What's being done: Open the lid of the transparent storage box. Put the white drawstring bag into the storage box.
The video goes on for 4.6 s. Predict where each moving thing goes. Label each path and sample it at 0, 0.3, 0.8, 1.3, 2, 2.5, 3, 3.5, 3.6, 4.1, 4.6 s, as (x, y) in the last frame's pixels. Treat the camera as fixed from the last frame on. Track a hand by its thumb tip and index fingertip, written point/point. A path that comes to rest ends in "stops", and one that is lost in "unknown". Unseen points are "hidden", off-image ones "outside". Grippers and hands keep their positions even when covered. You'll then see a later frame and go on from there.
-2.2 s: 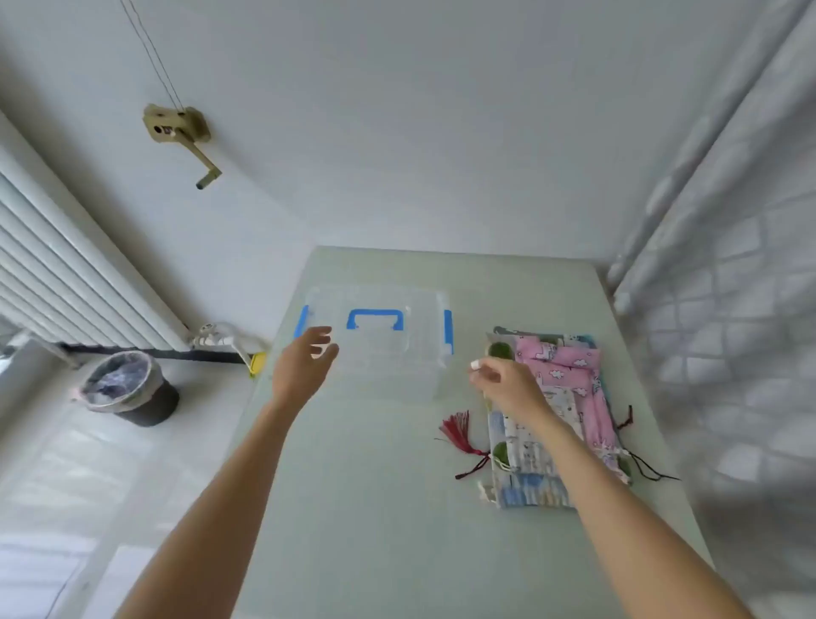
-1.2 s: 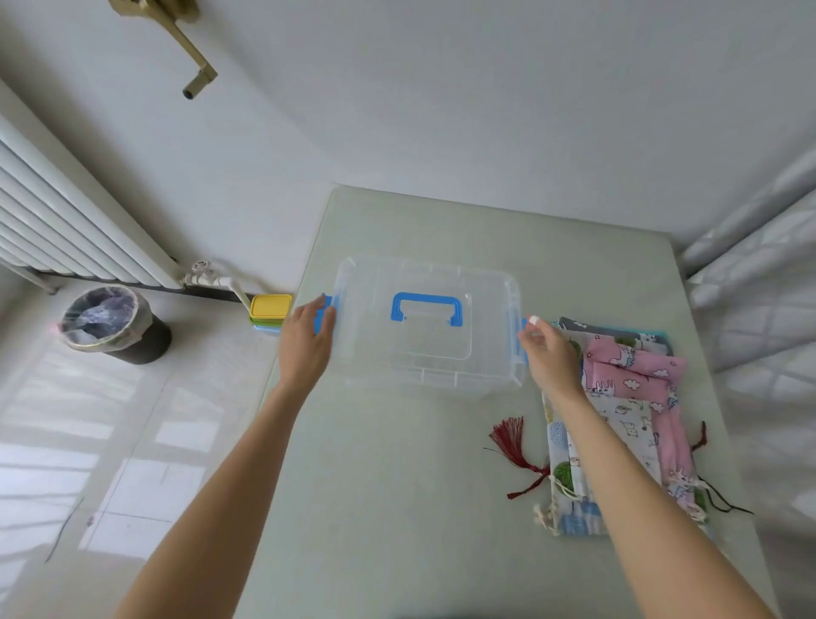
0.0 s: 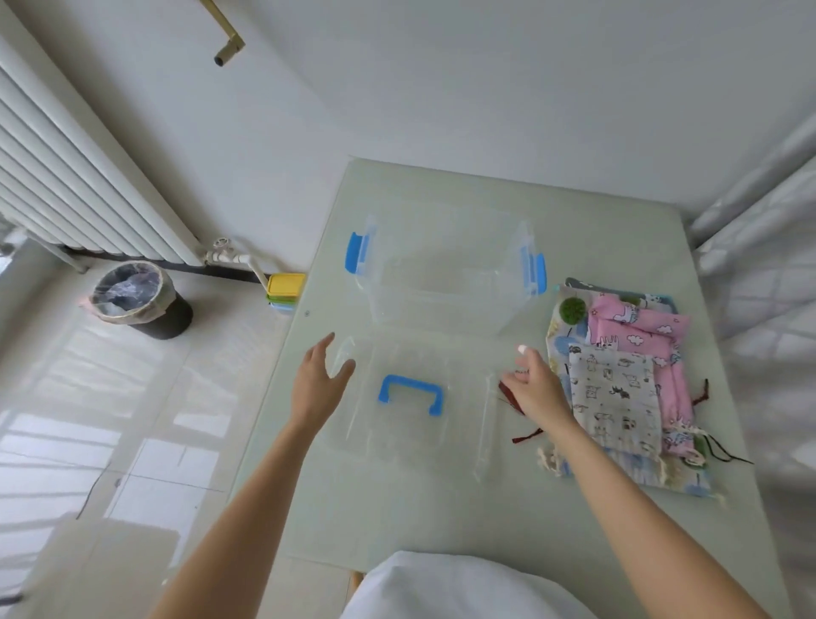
white patterned drawstring bag: (615, 398) (615, 398) (615, 398) (619, 398) (618, 390) (611, 425) (594, 424) (583, 432) (596, 433) (588, 430) (592, 439)
left hand: (350, 360)/(330, 333) (385, 292)/(364, 268) (459, 352)/(457, 323) (575, 445)/(569, 418) (532, 387)/(537, 394) (527, 409)/(542, 440) (545, 411)/(539, 434) (552, 426)/(574, 434) (556, 432)/(582, 433) (574, 449)/(575, 428) (584, 458)/(589, 460)
right hand: (505, 372)/(518, 346) (519, 311)/(532, 281) (556, 380)/(557, 359) (654, 474)/(670, 459) (669, 438)/(662, 441) (648, 445)/(644, 456) (634, 433)/(647, 459) (588, 440)/(578, 438) (558, 451)/(558, 448) (582, 440)/(571, 429) (599, 465)/(594, 462)

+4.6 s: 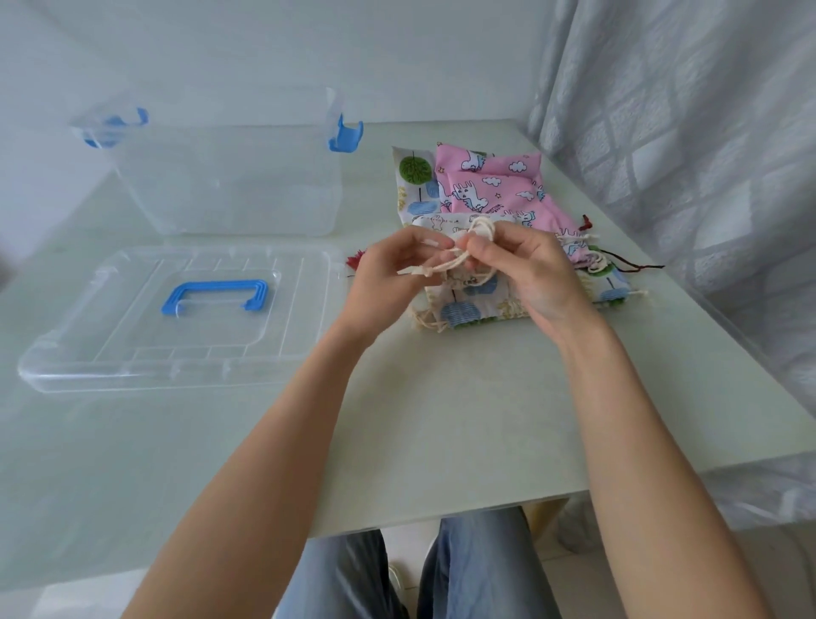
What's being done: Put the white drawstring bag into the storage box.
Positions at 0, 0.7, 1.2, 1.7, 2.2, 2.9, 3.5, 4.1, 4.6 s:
white patterned drawstring bag: (456, 245) (450, 260) (448, 244) (454, 240) (458, 261) (454, 275) (436, 266) (444, 257) (450, 248)
left hand: (450, 264)/(451, 251) (441, 272)/(452, 267) (388, 222)/(396, 225) (365, 226)/(372, 219) (408, 247)/(414, 250) (390, 318)/(395, 321) (385, 287)/(385, 311) (402, 277)/(410, 250) (420, 289)/(429, 258)
right hand: (463, 246)/(454, 242) (450, 261)/(457, 243) (481, 230)/(484, 211) (507, 234)/(509, 220) (460, 303)/(463, 291) (476, 325)/(477, 328) (418, 259)/(414, 266) (420, 265)/(434, 255) (410, 280)/(411, 273)

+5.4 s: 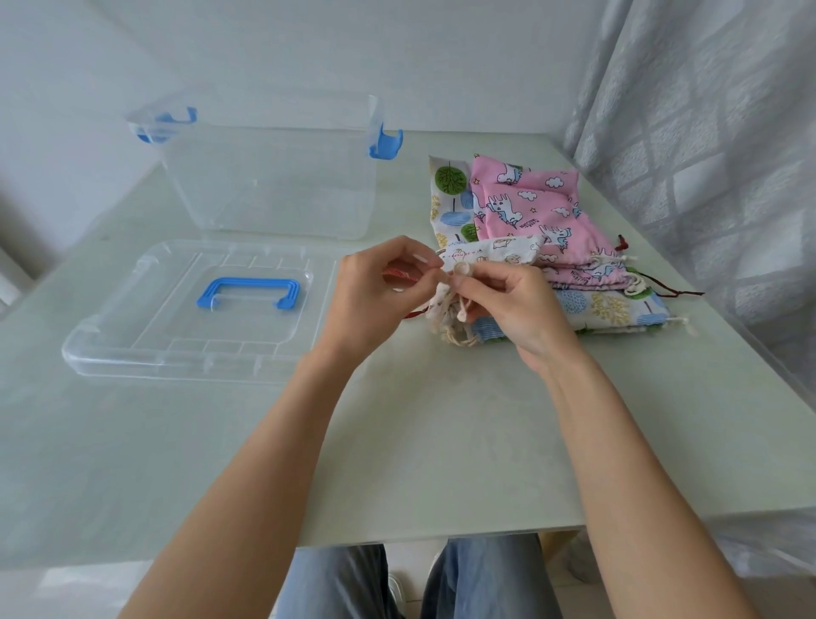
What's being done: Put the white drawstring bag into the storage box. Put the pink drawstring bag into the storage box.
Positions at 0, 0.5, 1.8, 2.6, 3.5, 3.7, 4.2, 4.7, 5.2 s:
white patterned drawstring bag: (482, 262) (484, 261) (460, 297) (462, 282) (473, 303) (480, 275) (298, 47) (278, 200) (278, 200)
left hand: (438, 276)/(438, 264) (448, 293)/(449, 272) (443, 274)/(456, 266) (414, 276)/(420, 270) (457, 277)/(465, 231) (448, 253)/(445, 241) (242, 51)/outside (211, 79)/(215, 78) (451, 197)/(461, 189)
right hand: (451, 278)/(446, 286) (451, 278)/(447, 280) (461, 277)/(472, 269) (472, 292)/(484, 294) (457, 360)/(505, 287) (496, 318)/(528, 264) (353, 66)/(368, 13) (305, 120)/(315, 99) (508, 231)/(499, 227)

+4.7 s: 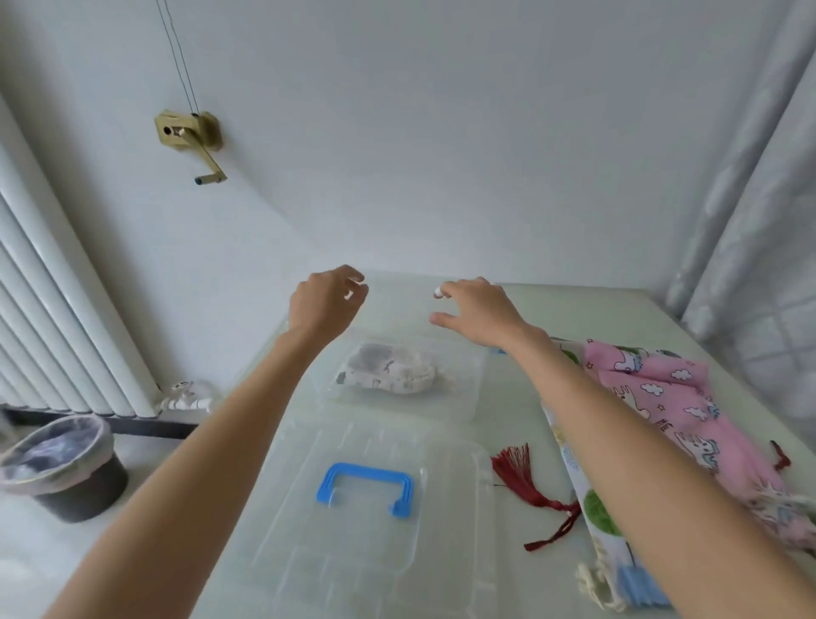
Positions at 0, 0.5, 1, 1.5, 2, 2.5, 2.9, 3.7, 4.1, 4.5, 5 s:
small pink unicorn drawstring bag: (676, 419) (676, 419) (675, 433) (681, 432) (678, 435) (673, 451) (682, 460) (669, 444) (683, 450) (694, 455) (687, 449)
left hand: (358, 284)/(359, 279) (591, 427)/(600, 416) (625, 483)/(629, 472) (553, 434)/(565, 444) (588, 406)/(601, 425) (595, 434)/(606, 452) (642, 377)/(645, 378) (616, 386)/(615, 388) (650, 398)/(655, 404) (665, 440)/(666, 416) (651, 423)/(640, 414)
right hand: (431, 314)/(438, 292) (652, 460)/(638, 450) (758, 500)/(757, 468) (785, 504)/(785, 513) (742, 428)/(758, 466) (710, 432)/(709, 469) (629, 414)/(630, 420) (652, 394)/(644, 396) (656, 396)/(652, 405) (671, 415)/(663, 393) (650, 416)/(661, 382)

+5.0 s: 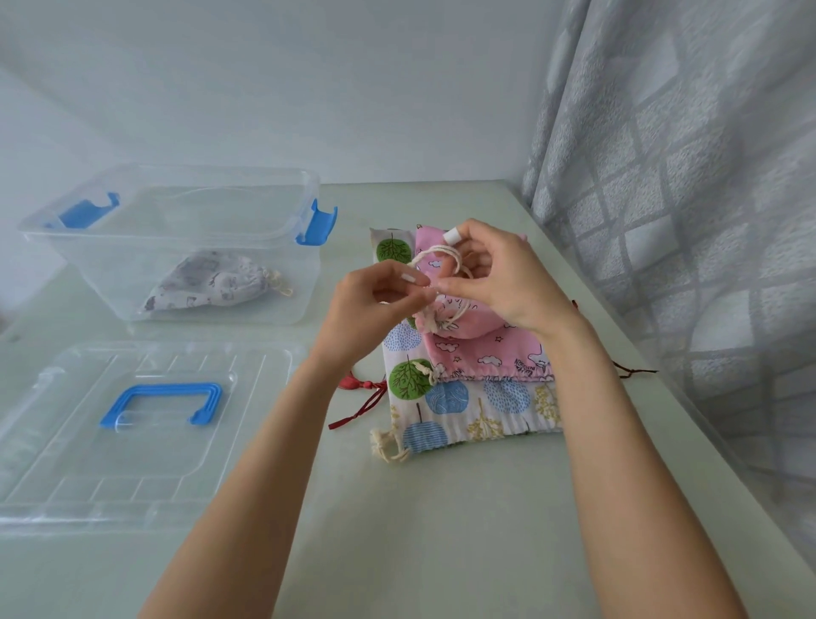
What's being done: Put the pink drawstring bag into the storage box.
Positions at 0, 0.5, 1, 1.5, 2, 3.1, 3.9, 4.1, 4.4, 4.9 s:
small pink unicorn drawstring bag: (460, 311) (458, 314) (461, 311) (467, 340) (472, 337) (454, 355) (470, 332) (467, 331) (467, 334) (474, 340)
left hand: (432, 292)/(426, 286) (423, 291)/(430, 286) (365, 269)/(382, 283) (377, 370)/(393, 360) (443, 364)/(436, 361) (416, 409)/(423, 414) (460, 370)/(466, 345) (443, 351)/(445, 337) (437, 344)/(434, 337) (449, 376)/(445, 354)
right hand: (432, 286)/(439, 250) (426, 279)/(431, 252) (500, 300)/(497, 295) (534, 370)/(552, 335) (475, 380)/(477, 380) (461, 356)/(462, 351) (457, 350)/(454, 366) (454, 341)/(444, 355) (448, 339)/(439, 353) (453, 351)/(444, 357)

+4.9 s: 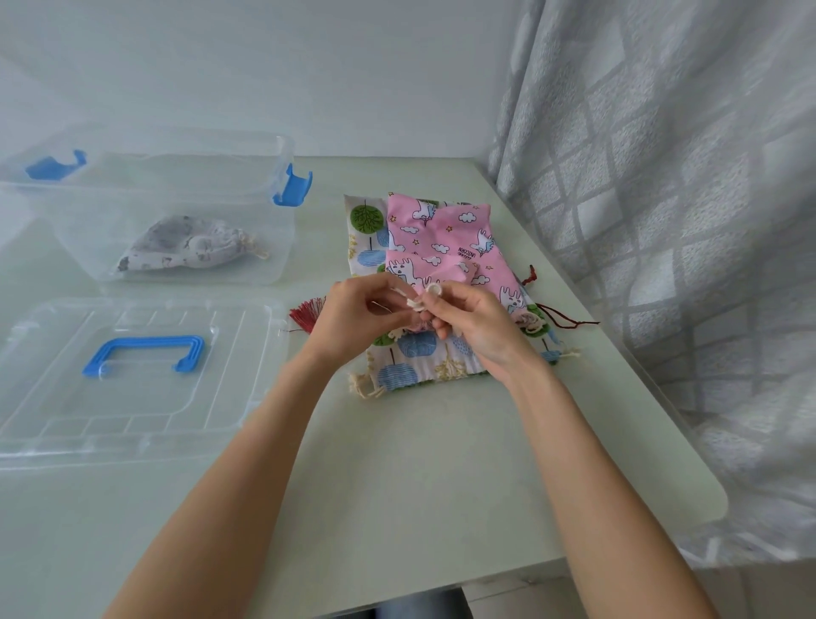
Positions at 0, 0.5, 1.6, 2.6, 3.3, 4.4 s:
small pink unicorn drawstring bag: (441, 287) (425, 291) (417, 294) (427, 300) (425, 302) (433, 292)
left hand: (419, 321)/(416, 301) (412, 313)/(414, 305) (398, 298)/(423, 295) (407, 307)/(415, 306) (388, 308)/(389, 316) (421, 273)/(419, 246)
right hand: (422, 297)/(414, 302) (418, 309)/(424, 299) (419, 307)/(423, 300) (424, 315)/(436, 313) (446, 311)/(452, 312) (441, 336)/(441, 321)

